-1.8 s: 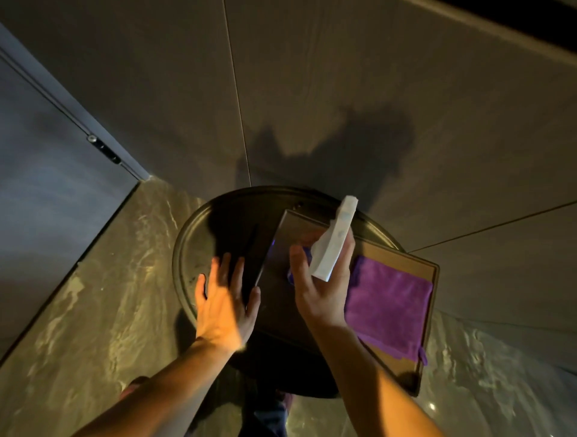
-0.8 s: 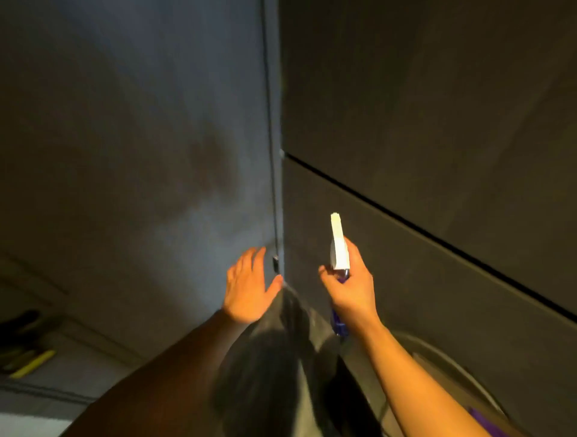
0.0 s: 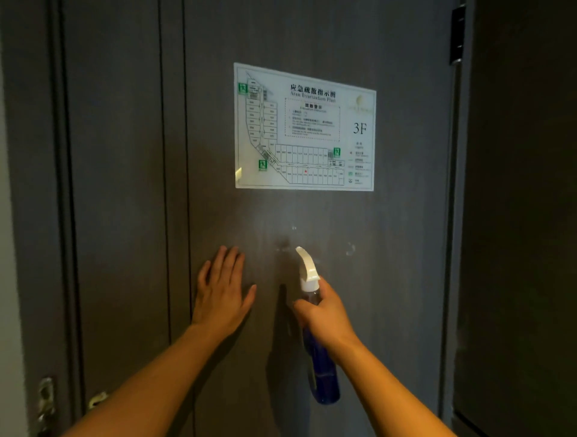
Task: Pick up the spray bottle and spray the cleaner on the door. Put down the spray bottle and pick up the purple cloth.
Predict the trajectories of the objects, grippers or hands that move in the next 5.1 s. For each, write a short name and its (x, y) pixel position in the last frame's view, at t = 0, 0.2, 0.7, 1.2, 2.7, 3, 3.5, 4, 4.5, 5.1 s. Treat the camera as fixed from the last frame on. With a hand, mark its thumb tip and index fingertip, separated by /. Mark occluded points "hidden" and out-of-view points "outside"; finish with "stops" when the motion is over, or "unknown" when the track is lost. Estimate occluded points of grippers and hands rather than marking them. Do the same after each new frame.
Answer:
blue spray bottle with white trigger: (316, 329) (306, 311) (352, 320) (323, 343) outside outside outside outside outside outside
left hand: (252, 287)/(237, 257) (255, 289)/(238, 253) (252, 287)/(236, 253) (253, 287)/(236, 252) outside outside outside unknown
right hand: (297, 308)/(294, 283) (288, 288)/(287, 272) (340, 298)/(343, 281) (303, 317)/(305, 299) outside outside outside outside unknown

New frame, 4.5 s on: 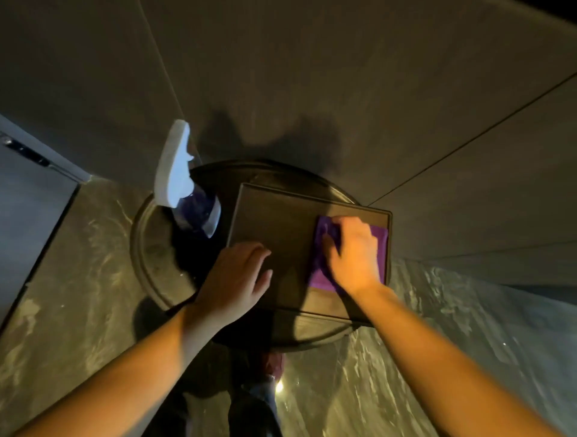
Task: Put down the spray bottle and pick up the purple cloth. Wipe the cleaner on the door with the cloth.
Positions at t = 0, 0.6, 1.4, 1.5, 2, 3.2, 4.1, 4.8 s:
purple cloth: (347, 255) (359, 261) hidden hidden hidden hidden hidden hidden
left hand: (270, 271)/(266, 252) (333, 223)/(338, 220) outside/(3, 257) unknown
right hand: (326, 238)/(333, 226) (371, 236)/(374, 230) (209, 222)/(211, 210) unknown

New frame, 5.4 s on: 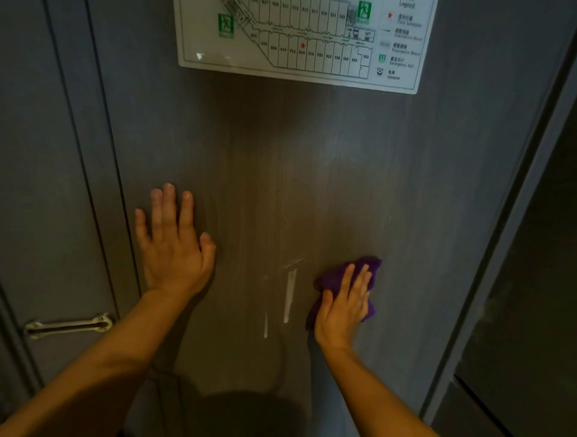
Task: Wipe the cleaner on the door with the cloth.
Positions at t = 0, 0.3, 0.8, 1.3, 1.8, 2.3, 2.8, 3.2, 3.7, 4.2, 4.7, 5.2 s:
purple cloth: (344, 290) (344, 283) (289, 265) (276, 323) (366, 268) (358, 282) (332, 359) (307, 374) (273, 350) (287, 388) (320, 275) (296, 363)
left hand: (202, 231)/(177, 190) (205, 237)/(182, 198) (208, 248)/(187, 209) (208, 250)/(189, 212) (205, 251)/(188, 214) (209, 264)/(193, 230) (212, 329)/(195, 305) (213, 344)/(196, 320) (210, 356)/(195, 333) (212, 357)/(196, 334) (216, 353)/(199, 329) (212, 356)/(195, 332)
right hand: (330, 290)/(356, 264) (333, 280)/(356, 253) (253, 265)/(278, 234) (257, 325)/(282, 297) (363, 258)/(388, 241) (340, 272)/(366, 256) (317, 352)/(344, 336) (299, 368)/(319, 345) (245, 349)/(261, 327) (277, 388)/(288, 362) (291, 269)/(312, 245) (276, 362)/(298, 340)

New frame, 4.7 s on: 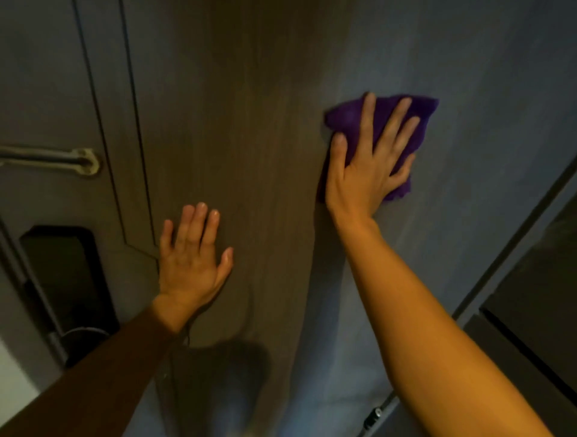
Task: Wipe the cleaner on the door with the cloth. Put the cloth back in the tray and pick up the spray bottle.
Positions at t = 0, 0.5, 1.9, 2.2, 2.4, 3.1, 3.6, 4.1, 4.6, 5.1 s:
purple cloth: (377, 146) (318, 269) outside hidden hidden hidden hidden hidden hidden hidden
left hand: (228, 243)/(210, 207) (223, 245)/(205, 211) outside unknown
right hand: (340, 135)/(374, 102) (295, 267)/(323, 245) unknown

